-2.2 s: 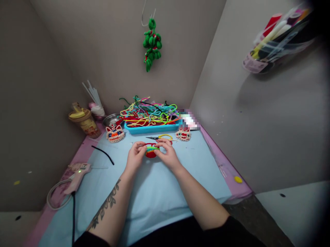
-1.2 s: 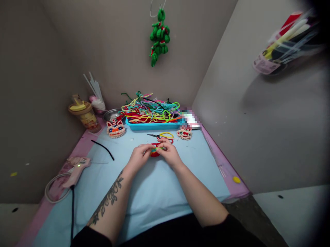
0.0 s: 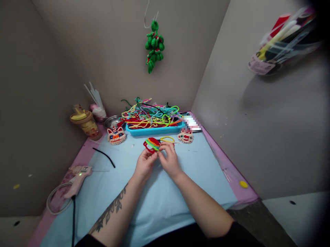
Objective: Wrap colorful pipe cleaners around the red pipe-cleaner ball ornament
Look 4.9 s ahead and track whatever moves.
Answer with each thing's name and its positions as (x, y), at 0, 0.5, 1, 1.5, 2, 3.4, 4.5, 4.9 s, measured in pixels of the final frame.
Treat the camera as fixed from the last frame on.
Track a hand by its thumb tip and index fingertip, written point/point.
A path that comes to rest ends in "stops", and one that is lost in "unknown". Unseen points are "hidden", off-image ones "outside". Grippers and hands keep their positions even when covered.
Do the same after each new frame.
left hand: (157, 153)/(154, 152) (156, 152)/(154, 147) (154, 151)/(152, 150) (157, 154)/(154, 152) (152, 149)/(153, 148) (153, 149)/(152, 149) (151, 148)/(148, 145) (152, 149)/(149, 146)
right hand: (160, 152)/(159, 150) (163, 151)/(160, 153) (158, 156)/(154, 158) (160, 152)/(157, 151) (157, 153)/(155, 154) (155, 155)/(151, 155) (156, 153)/(157, 150) (154, 155)/(151, 157)

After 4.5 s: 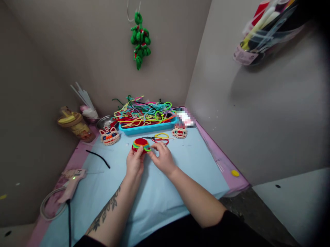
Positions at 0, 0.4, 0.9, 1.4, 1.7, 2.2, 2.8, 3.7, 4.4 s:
left hand: (144, 146)/(141, 143) (145, 147)/(142, 144) (144, 147)/(142, 144) (147, 148)/(143, 144) (148, 148)/(145, 145) (145, 148)/(142, 145) (151, 150)/(146, 146) (147, 148)/(143, 144) (146, 148)/(141, 145)
right hand: (149, 151)/(150, 149) (147, 153)/(144, 155) (149, 151)/(147, 152) (148, 150)/(150, 154) (149, 150)/(151, 154) (149, 152)/(148, 153) (155, 147)/(155, 150) (151, 148)/(154, 148) (150, 148)/(153, 146)

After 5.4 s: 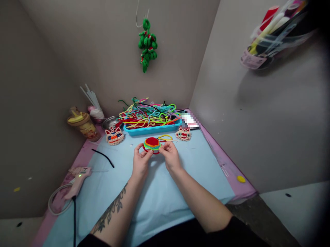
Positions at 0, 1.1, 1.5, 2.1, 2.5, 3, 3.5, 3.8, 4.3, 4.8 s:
red pipe-cleaner ornament with colorful stripes: (152, 145) (153, 144) (151, 148) (152, 146) (158, 140) (155, 143) (150, 148) (150, 148) (146, 157) (148, 163)
left hand: (153, 150)/(143, 145) (144, 148)/(138, 143) (144, 148)/(141, 145) (153, 152)/(151, 154) (149, 151)/(142, 144) (149, 150)/(151, 146) (156, 157)/(156, 154) (138, 148)/(150, 144) (142, 146)/(147, 150) (146, 150)/(150, 154)
right hand: (159, 148)/(165, 148) (161, 147)/(166, 146) (157, 150)/(164, 149) (158, 149)/(164, 149) (162, 146)/(168, 147) (161, 148)/(167, 148) (158, 149)/(164, 149) (158, 150)/(164, 150) (153, 160)/(158, 160) (156, 164)/(160, 161)

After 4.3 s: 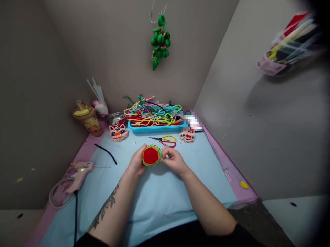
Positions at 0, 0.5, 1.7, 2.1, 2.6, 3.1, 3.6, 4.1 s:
red pipe-cleaner ornament with colorful stripes: (152, 156) (153, 162) (159, 162) (159, 159) (158, 159) (158, 161) (157, 155) (160, 145)
left hand: (147, 145)/(153, 149) (152, 149)/(156, 153) (167, 176)/(167, 157) (166, 170)/(165, 152) (165, 168)/(166, 153) (164, 169)/(164, 153) (161, 164)/(159, 145) (158, 152)/(149, 140)
right hand: (159, 159)/(164, 159) (162, 164)/(166, 161) (165, 159)/(168, 153) (164, 158)/(170, 152) (164, 158)/(171, 153) (164, 157)/(169, 152) (165, 154)/(171, 150) (166, 148)/(171, 148)

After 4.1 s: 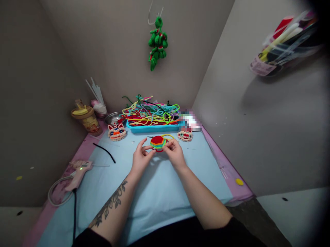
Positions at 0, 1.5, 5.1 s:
red pipe-cleaner ornament with colorful stripes: (158, 143) (157, 144) (145, 139)
pink hot glue gun: (79, 172) (79, 172) (162, 154)
left hand: (156, 150)/(147, 139) (151, 146)/(149, 145) (141, 143)/(139, 136)
right hand: (163, 147)/(168, 147) (165, 145)/(171, 145) (155, 156)/(156, 149)

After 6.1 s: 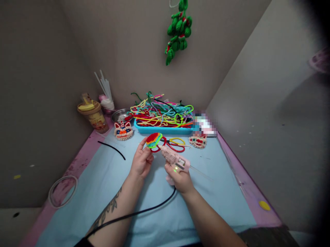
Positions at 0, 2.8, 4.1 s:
red pipe-cleaner ornament with colorful stripes: (155, 142) (143, 140) (145, 143)
pink hot glue gun: (176, 163) (64, 200) hidden
left hand: (150, 147)/(148, 138) (142, 142)/(136, 137) (145, 145)/(142, 139)
right hand: (164, 165)/(165, 152) (63, 199)/(73, 194) unknown

